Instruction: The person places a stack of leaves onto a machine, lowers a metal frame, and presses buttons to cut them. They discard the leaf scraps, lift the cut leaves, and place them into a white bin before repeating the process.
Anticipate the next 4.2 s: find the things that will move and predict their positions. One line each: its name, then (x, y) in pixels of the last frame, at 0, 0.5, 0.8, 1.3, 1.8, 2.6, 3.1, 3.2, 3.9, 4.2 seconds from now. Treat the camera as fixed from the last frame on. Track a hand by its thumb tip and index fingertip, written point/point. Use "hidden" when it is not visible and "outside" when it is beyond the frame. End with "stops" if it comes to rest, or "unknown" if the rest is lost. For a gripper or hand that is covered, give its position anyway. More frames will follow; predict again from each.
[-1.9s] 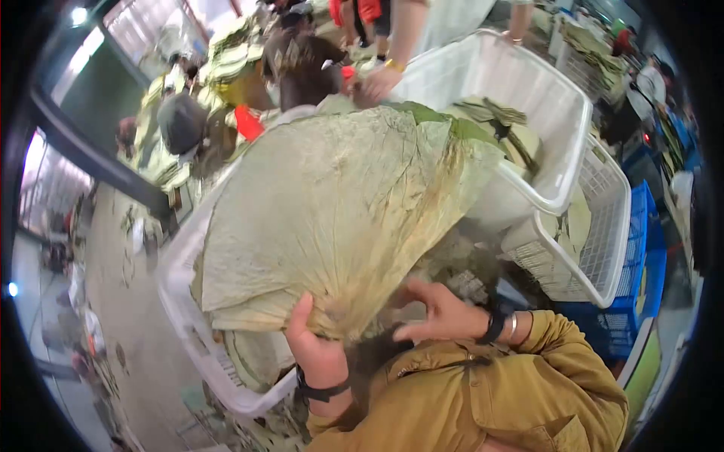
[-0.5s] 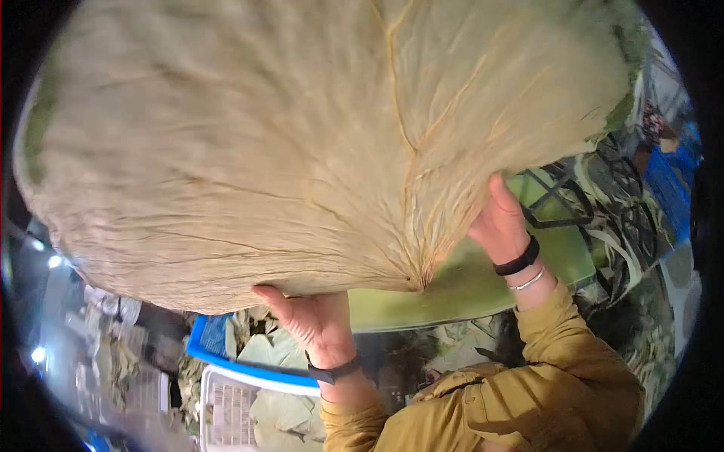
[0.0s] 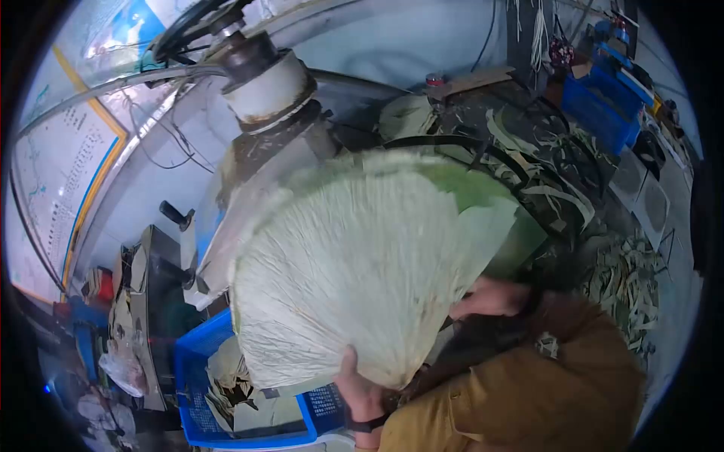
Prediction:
stack of dried lotus leaves: (362, 271) (379, 304) (376, 295) (373, 275) (362, 289) (382, 273) stops
fan-shaped metal cutting frame: (475, 158) (419, 181) (438, 167) (373, 254) (361, 273) (382, 263) (370, 264) (368, 264) (385, 254) (385, 254)
blue and white press swing arm: (255, 186) (255, 186) (255, 186) (255, 186) (255, 186) (255, 186) (255, 186) (255, 186) (247, 205) (269, 252)
left hand: (353, 350)/(351, 335) (368, 367)/(353, 358) (367, 351)/(362, 345) (362, 321)/(364, 312) (363, 348)/(368, 343) (311, 339)/(291, 318) (309, 343)/(290, 326) (305, 343)/(281, 323) (157, 266)/(167, 265) (184, 341)/(194, 339)
right hand: (453, 312)/(432, 289) (449, 167)/(443, 153) (464, 138)/(452, 125) (399, 222)/(383, 209) (377, 249)/(362, 239) (482, 237)/(473, 228) (475, 236)/(472, 226) (476, 237)/(466, 220) (497, 285)/(493, 278) (437, 335)/(428, 327)

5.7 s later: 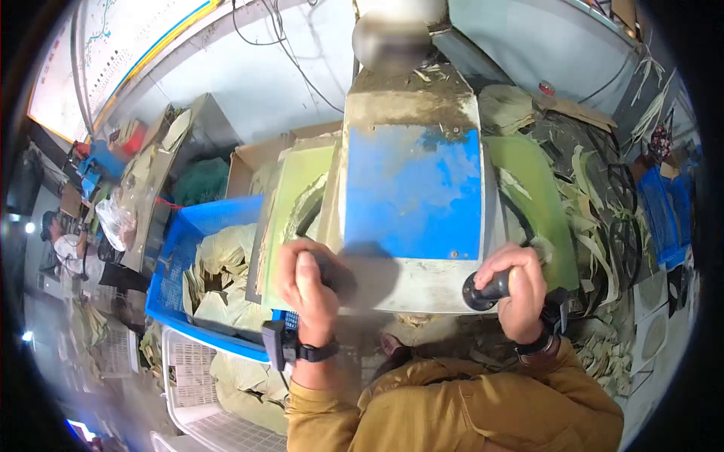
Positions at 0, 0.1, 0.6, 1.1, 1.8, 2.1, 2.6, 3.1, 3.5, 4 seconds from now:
stack of dried lotus leaves: (511, 215) (511, 215) (511, 215) (393, 229) (423, 221) (423, 221) (423, 221) (423, 262) (428, 260) (415, 268)
fan-shaped metal cutting frame: (515, 215) (515, 215) (515, 215) (515, 215) (463, 225) (441, 221) (430, 221) (420, 254) (450, 223) (531, 173)
blue and white press swing arm: (409, 186) (398, 186) (329, 160) (338, 104) stops
bunch of leaf scraps: hidden hidden hidden (410, 301) (617, 221) hidden hidden hidden hidden hidden
left hand: (301, 254)/(316, 250) (264, 237)/(288, 236) (265, 281)/(270, 276) (294, 244)/(289, 233) (420, 224)/(419, 210) (378, 273)/(368, 252) (384, 290)/(385, 278) (385, 334)/(382, 318) (387, 296)/(382, 276) (344, 306)/(342, 321)
right hand: (514, 262)/(497, 262) (476, 287)/(466, 274) (367, 275)/(354, 215) (446, 311)/(435, 281) (658, 333)/(663, 325) unknown

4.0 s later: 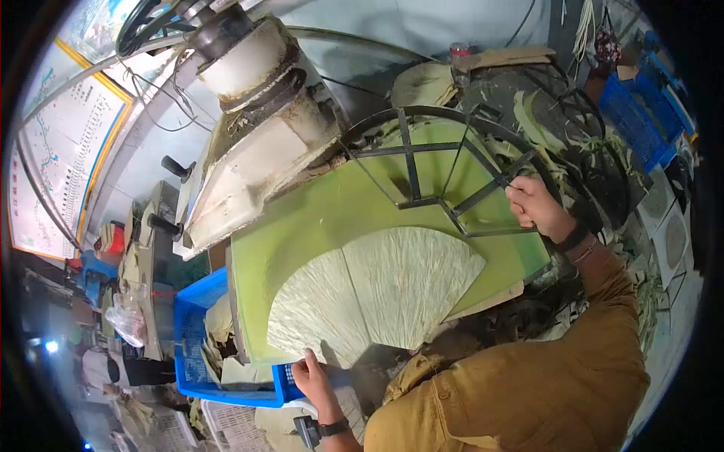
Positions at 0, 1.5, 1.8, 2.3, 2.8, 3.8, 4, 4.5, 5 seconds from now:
stack of dried lotus leaves: (373, 292) (407, 274) (378, 353) outside hidden outside hidden hidden hidden
fan-shaped metal cutting frame: (447, 164) (415, 190) (415, 190) hidden hidden hidden hidden hidden hidden
left hand: (306, 352)/(312, 364) (373, 333)/(369, 331) (346, 430)/(343, 420) outside unknown
right hand: (510, 189)/(517, 200) (417, 270)/(404, 250) (372, 371)/(360, 345) outside outside outside outside unknown

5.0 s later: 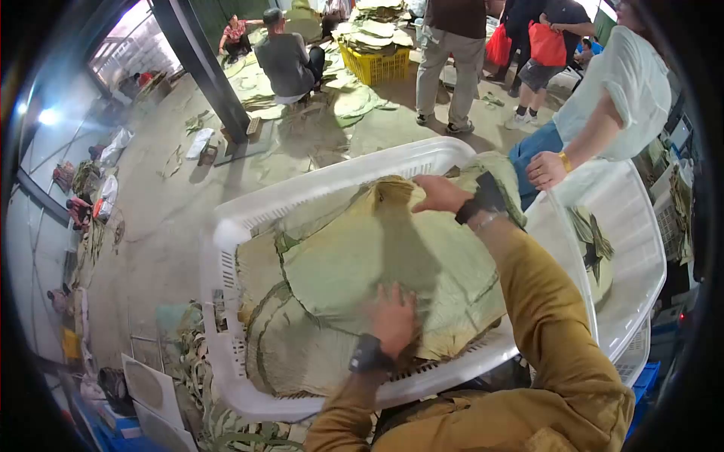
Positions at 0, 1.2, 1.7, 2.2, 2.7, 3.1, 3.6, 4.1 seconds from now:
stack of dried lotus leaves: (385, 254) (381, 251) (367, 269) outside hidden (651, 390) (597, 415) (621, 413)
left hand: (418, 324)/(411, 293) (409, 310)/(408, 285) (372, 315)/(391, 289) outside unknown
right hand: (415, 210)/(416, 181) (421, 241)/(411, 220) (442, 277)/(434, 257) unknown

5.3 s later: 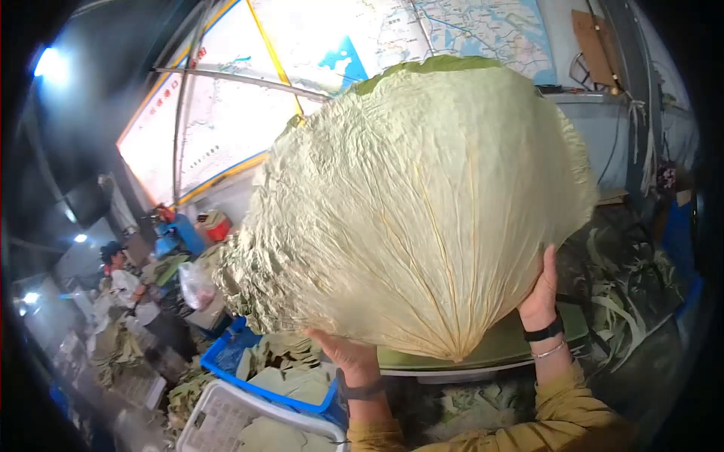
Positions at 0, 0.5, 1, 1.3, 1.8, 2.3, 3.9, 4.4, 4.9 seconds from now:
fan-shaped metal cutting frame: hidden hidden hidden hidden (571, 246) hidden (540, 254) (535, 254) (453, 284)
stack of dried lotus leaves: (413, 209) (452, 205) (455, 266) (436, 210) (397, 190) (562, 178) (437, 323) (434, 343) (439, 328)
left hand: (299, 324)/(315, 296) (356, 278)/(371, 267) (372, 309)/(406, 299) (342, 309)/(369, 289) (382, 270)/(367, 250) (543, 277)/(548, 264) (410, 359)/(403, 344) (397, 360)/(399, 357) (409, 331)/(416, 332)
right hand: (548, 241)/(525, 227) (537, 248)/(523, 240) (529, 292)/(517, 284) (532, 281)/(521, 267) (509, 227)/(496, 223) (561, 228)/(568, 209) (547, 266)/(548, 260) (567, 245)/(565, 236) (485, 268)/(481, 258)

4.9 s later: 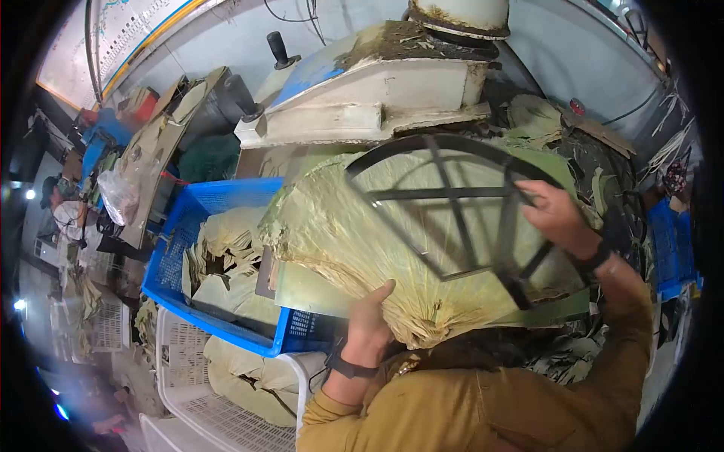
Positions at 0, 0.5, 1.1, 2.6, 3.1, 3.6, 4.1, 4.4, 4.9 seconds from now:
fan-shaped metal cutting frame: (464, 209) (421, 217) (448, 227) (448, 210) (453, 213) (472, 222) (601, 306) stops
blue and white press swing arm: (368, 90) (368, 90) (368, 90) (368, 90) (372, 93) (366, 140) (438, 181) (458, 183) (455, 198)
stack of dried lotus leaves: (419, 243) (411, 236) (438, 242) (446, 225) stops
left hand: (392, 282)/(399, 275) (375, 296)/(382, 293) (323, 274)/(333, 271) (358, 231)/(341, 215) (237, 74)/(241, 76) (248, 168)/(248, 175) (283, 234)/(298, 230) (376, 278)/(390, 274) (392, 288)/(405, 285)
right hand: (526, 212)/(520, 188) (464, 217)/(455, 195) (570, 237)/(575, 224) (547, 259)/(557, 231) (554, 249)/(565, 229) (555, 249)/(566, 231) (550, 310)/(503, 307) (589, 292)/(573, 288) (574, 292)/(562, 294)

